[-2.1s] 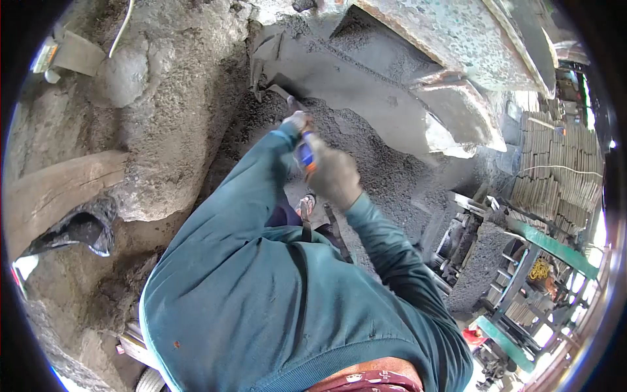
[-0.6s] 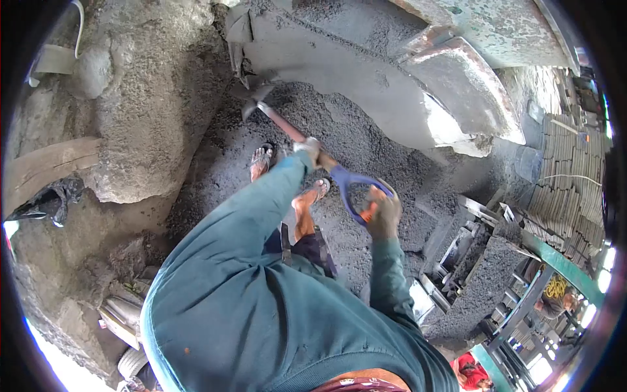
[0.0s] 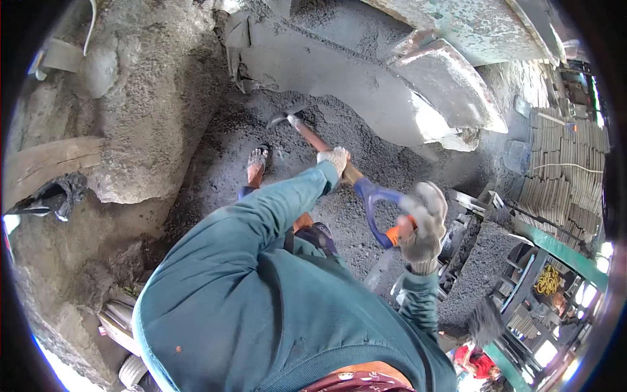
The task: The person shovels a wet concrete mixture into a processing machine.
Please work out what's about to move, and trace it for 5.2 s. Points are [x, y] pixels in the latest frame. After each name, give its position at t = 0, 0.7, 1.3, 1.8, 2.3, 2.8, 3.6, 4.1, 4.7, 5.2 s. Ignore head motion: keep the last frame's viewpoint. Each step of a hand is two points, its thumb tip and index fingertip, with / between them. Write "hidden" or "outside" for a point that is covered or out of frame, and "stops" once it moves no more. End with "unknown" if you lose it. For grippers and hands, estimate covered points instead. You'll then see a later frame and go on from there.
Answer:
shovel with wooden shaft and blue D-grip: [330, 155] [264, 138] [331, 179] [317, 178] [316, 172] [277, 242] [271, 200] [260, 242] [414, 373] [439, 326]
left hand: [348, 153]/[345, 154] [270, 133]/[272, 135] [347, 182]/[342, 184] [333, 189]/[330, 189] [327, 163]/[320, 166] [281, 223]/[278, 225] [278, 194]/[277, 192] [266, 238]/[264, 239] [420, 380]/[413, 377] [446, 328]/[439, 326]
right hand: [396, 215]/[416, 190] [319, 166]/[326, 150] [397, 223]/[399, 218] [359, 258]/[373, 252] [318, 228]/[331, 228] [273, 323]/[280, 321] [253, 255]/[254, 256] [230, 304]/[231, 306] outside/[312, 391] [351, 326]/[350, 325]

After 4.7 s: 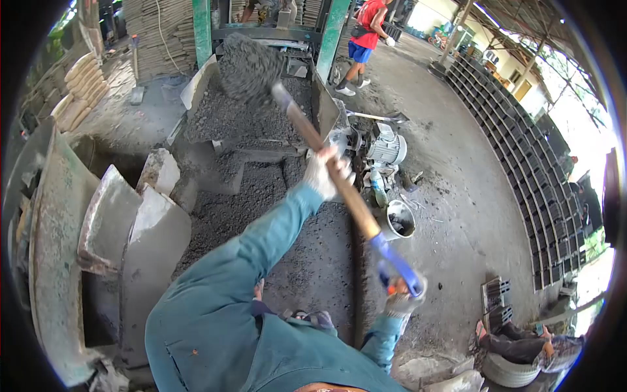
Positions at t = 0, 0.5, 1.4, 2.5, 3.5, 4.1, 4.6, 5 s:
shovel with wooden shaft and blue D-grip: [326, 160] [267, 157] [289, 250] [275, 114] [318, 194] [307, 143] [335, 214] [302, 143]
left hand: [336, 144]/[335, 156] [271, 142]/[272, 153] [304, 234]/[298, 240] [279, 95]/[275, 99] [328, 196]/[325, 199] [308, 119]/[308, 127] [336, 186]/[332, 191] [296, 104]/[297, 114]
right hand: [404, 278]/[409, 273] [289, 271]/[289, 272] [352, 361]/[353, 353] [330, 199]/[335, 198] [373, 318]/[378, 311] [354, 226]/[360, 217] [426, 357]/[428, 352] [359, 264]/[371, 254]

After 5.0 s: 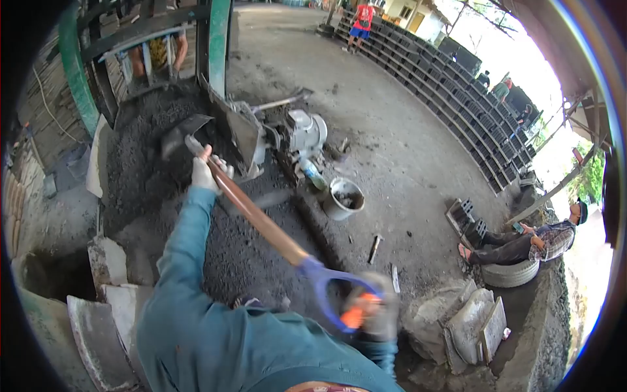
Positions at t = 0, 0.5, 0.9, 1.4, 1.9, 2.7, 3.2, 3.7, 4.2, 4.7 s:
shovel with wooden shaft and blue D-grip: [237, 198] [238, 208] [157, 149] [234, 225] [268, 363] [204, 387] [171, 383] [221, 365] [279, 302] [236, 298]
left hand: [208, 146]/[213, 156] [216, 200]/[266, 195] [141, 157]/[163, 147] [217, 217]/[220, 223] [246, 375]/[252, 377] [202, 373]/[203, 371] [165, 365]/[173, 362] [208, 358]/[214, 359] [278, 293]/[283, 293] [226, 297]/[227, 299]
right hand: [357, 298]/[360, 279] [544, 70]/[560, 64] [313, 27]/[329, 21] [375, 220]/[372, 218] [296, 291]/[287, 284] [183, 366]/[185, 364] [160, 368]/[159, 357] [269, 338]/[259, 322] [366, 265]/[366, 263] [279, 270]/[280, 269]

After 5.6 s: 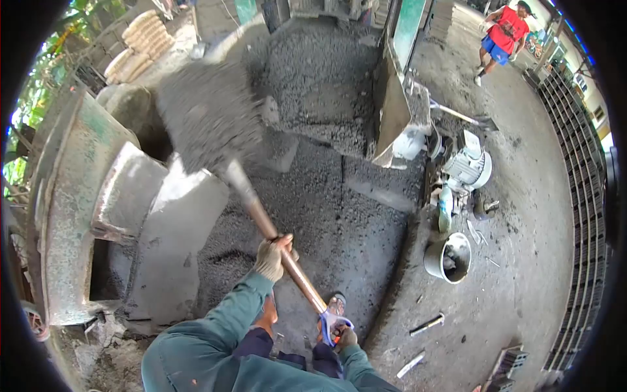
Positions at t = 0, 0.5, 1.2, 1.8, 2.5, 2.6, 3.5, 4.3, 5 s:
shovel with wooden shaft and blue D-grip: [274, 240] [330, 307] [263, 297] [261, 248] [312, 328] [286, 322] [274, 260] [210, 325] [174, 253]
left hand: [289, 236]/[284, 241] [339, 301]/[339, 305] [262, 289]/[261, 290] [274, 244]/[270, 247] [319, 323]/[318, 324] [293, 315]/[292, 317] [300, 293]/[296, 295] [216, 315]/[218, 315] [190, 242]/[193, 244]
right hand: [338, 327]/[338, 327] [407, 352]/[412, 350] [313, 325]/[316, 323] [338, 323]/[337, 325] [377, 364]/[383, 362] [339, 354]/[345, 353] [353, 345]/[354, 340] [215, 337]/[203, 319] [165, 220]/[168, 209]

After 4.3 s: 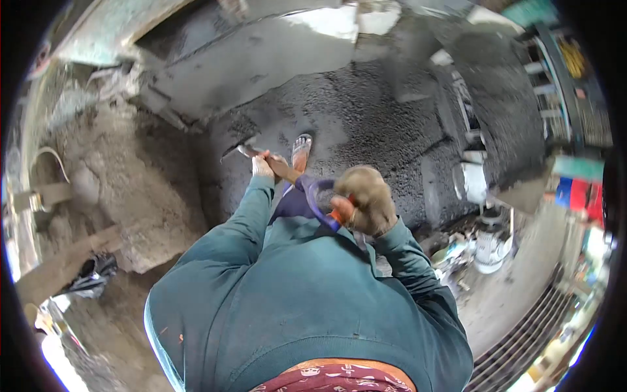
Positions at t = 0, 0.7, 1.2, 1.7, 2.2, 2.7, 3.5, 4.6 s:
shovel with wooden shaft and blue D-grip: [278, 167] [286, 70] [274, 102] [348, 72] [330, 127] [339, 254] [339, 231] [369, 209]
left hand: [266, 152]/[267, 154] [302, 74]/[303, 77] [282, 108]/[288, 113] [362, 81]/[358, 85] [316, 114]/[315, 121] [343, 251]/[341, 253] [338, 219]/[335, 221] [374, 209]/[372, 212]
right hand: [334, 205]/[339, 179] [335, 46]/[340, 39] [320, 65]/[326, 60] [410, 61]/[414, 60] [399, 183]/[398, 178] [344, 335]/[348, 336] [329, 285]/[329, 287] [390, 277]/[391, 277]

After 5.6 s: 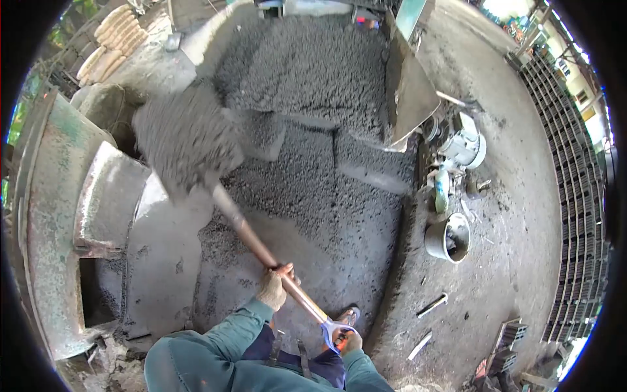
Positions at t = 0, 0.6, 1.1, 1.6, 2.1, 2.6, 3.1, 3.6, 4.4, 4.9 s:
shovel with wooden shaft and blue D-grip: [261, 251] [312, 289] [269, 266] [275, 283] [249, 249] [205, 301] [200, 235] [264, 197] [342, 216] [311, 81]
left hand: [289, 266]/[286, 268] [326, 283]/[325, 286] [268, 257]/[267, 258] [276, 275]/[276, 276] [275, 261]/[271, 264] [213, 284]/[217, 289] [205, 229]/[207, 233] [267, 189]/[270, 191] [360, 209]/[351, 213] [322, 52]/[313, 60]
right hand: [345, 331]/[345, 330] [397, 330]/[402, 327] [321, 279]/[325, 278] [339, 313]/[341, 313] [350, 329]/[347, 329] [221, 326]/[212, 306] [212, 196]/[208, 181] [366, 190]/[367, 167] outside [370, 319]/[361, 314]

